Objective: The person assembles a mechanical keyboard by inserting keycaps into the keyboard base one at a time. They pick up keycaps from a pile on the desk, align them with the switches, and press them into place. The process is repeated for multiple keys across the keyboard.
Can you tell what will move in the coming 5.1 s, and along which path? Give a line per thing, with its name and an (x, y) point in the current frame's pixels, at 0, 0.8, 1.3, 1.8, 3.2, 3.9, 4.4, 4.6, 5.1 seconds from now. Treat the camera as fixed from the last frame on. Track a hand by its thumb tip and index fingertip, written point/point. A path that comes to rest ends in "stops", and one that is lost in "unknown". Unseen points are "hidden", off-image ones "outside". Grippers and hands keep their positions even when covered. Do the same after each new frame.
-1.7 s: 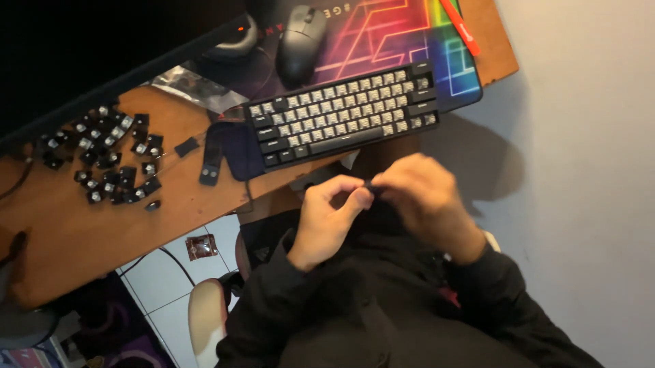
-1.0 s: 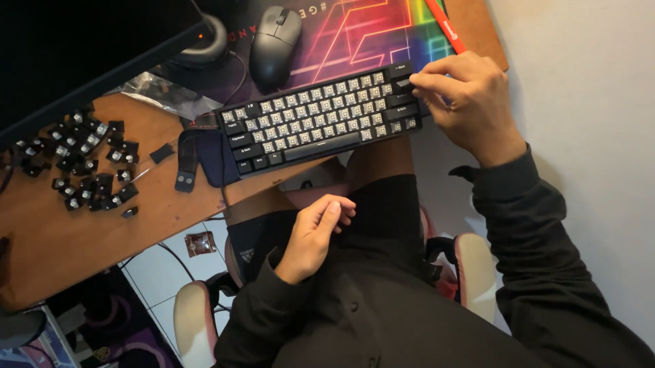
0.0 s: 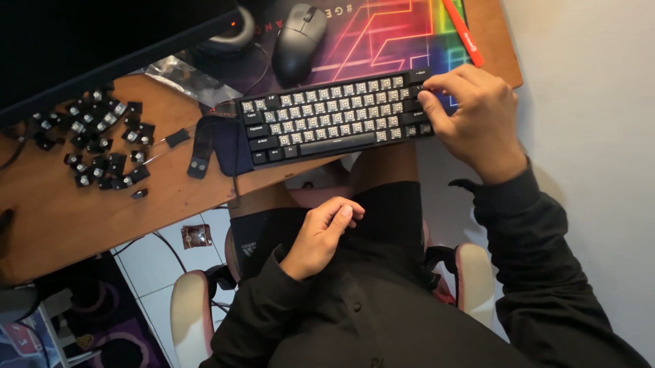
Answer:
wide black keycap: (419, 91) (419, 90) (417, 89) (418, 91) (428, 89) (427, 90) (429, 89) (433, 88) (256, 205)
left hand: (350, 208)/(363, 214) (343, 210)/(357, 215) (339, 211)/(352, 215) (340, 209)/(353, 214) (417, 107)/(421, 87) (411, 111)/(418, 92) (413, 119)/(421, 93) (426, 115)/(425, 82) (266, 200)/(259, 195)
right hand: (424, 90)/(429, 89) (421, 85)/(424, 91) (423, 84)/(424, 91) (419, 90)/(421, 92) (422, 103)/(429, 90) (444, 102)/(440, 87) (451, 106)/(452, 75) (459, 117)/(471, 77) (291, 259)/(277, 232)

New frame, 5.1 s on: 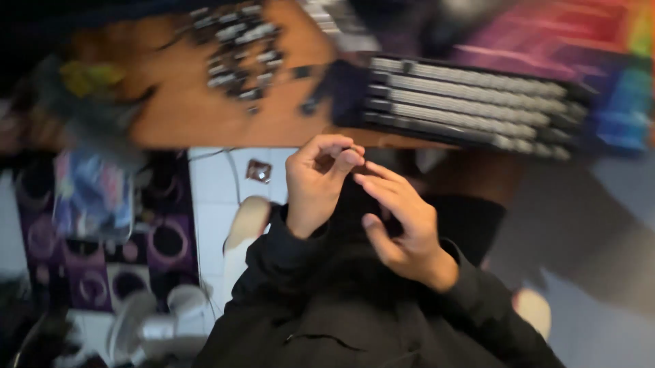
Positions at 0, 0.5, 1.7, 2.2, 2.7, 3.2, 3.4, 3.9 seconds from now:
small black keycap: hidden hidden hidden (231, 88) (249, 105) (253, 115) stops
left hand: (360, 151)/(354, 144) (188, 83)/(190, 76) (198, 81)/(193, 65) (191, 78)/(183, 68) (184, 76)/(185, 67) (199, 94)/(202, 76) (191, 97)/(198, 80) (205, 90)/(199, 77)
right hand: (366, 213)/(364, 183) (290, 186)/(280, 187) (243, 70)/(232, 74) (230, 94)/(233, 80) (245, 96)/(265, 112) (276, 107)/(286, 102) (295, 79)/(302, 87) (298, 137)/(299, 145)

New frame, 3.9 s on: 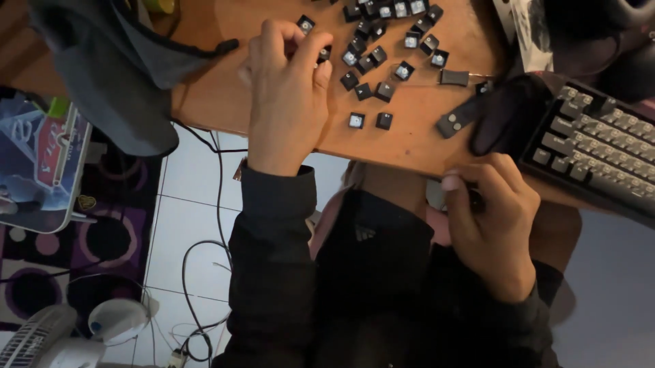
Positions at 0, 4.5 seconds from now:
grey cloth with black trim: (113, 66) (163, 64)
left hand: (319, 68)/(327, 48) (182, 38)/(123, 26)
right hand: (457, 171)/(452, 182) (534, 103)/(501, 88)

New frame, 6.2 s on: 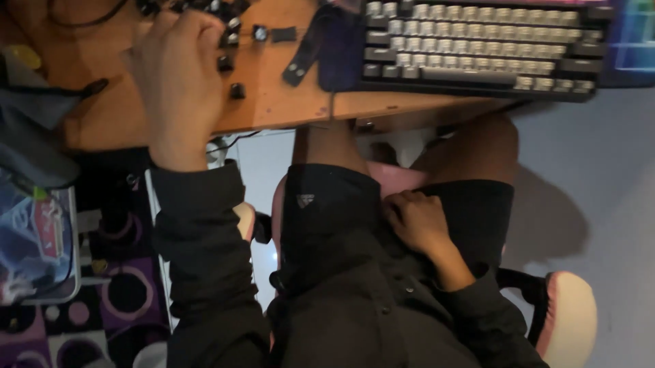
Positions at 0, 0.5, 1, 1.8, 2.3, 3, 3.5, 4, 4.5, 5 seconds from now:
small black keycap: hidden hidden hidden (248, 72) (248, 72) (248, 72) (362, 129) (497, 141) (512, 144) (519, 84)
small black keycap: hidden hidden hidden (148, 74) (129, 103) (132, 95) hidden hidden hidden hidden
left hand: (207, 33)/(218, 36) (227, 58)/(235, 65) (263, 34)/(250, 34) (131, 81)/(160, 78) (111, 120)/(121, 108) (108, 88)/(113, 78) (154, 90)/(147, 86) (344, 91)/(336, 80) (422, 83)/(406, 70) (421, 77)/(402, 67)
right hand: (388, 210)/(388, 206) (383, 207)/(380, 199) (384, 205)/(379, 202) (223, 84)/(206, 57) (242, 75)/(232, 51) (234, 74)/(234, 68) (370, 133)/(364, 128) (487, 140)/(514, 139) (515, 143)/(527, 137) (524, 84)/(532, 75)

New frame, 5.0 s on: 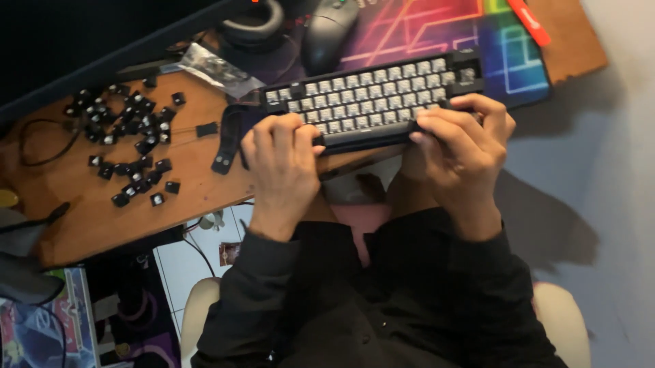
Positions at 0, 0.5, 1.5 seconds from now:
small black keycap: (416, 126) (310, 143) hidden
left hand: (321, 142)/(310, 134) (254, 141)/(259, 127) (236, 137)/(226, 121)
right hand: (409, 131)/(418, 120) (304, 146)/(308, 145) (320, 151)/(317, 133)

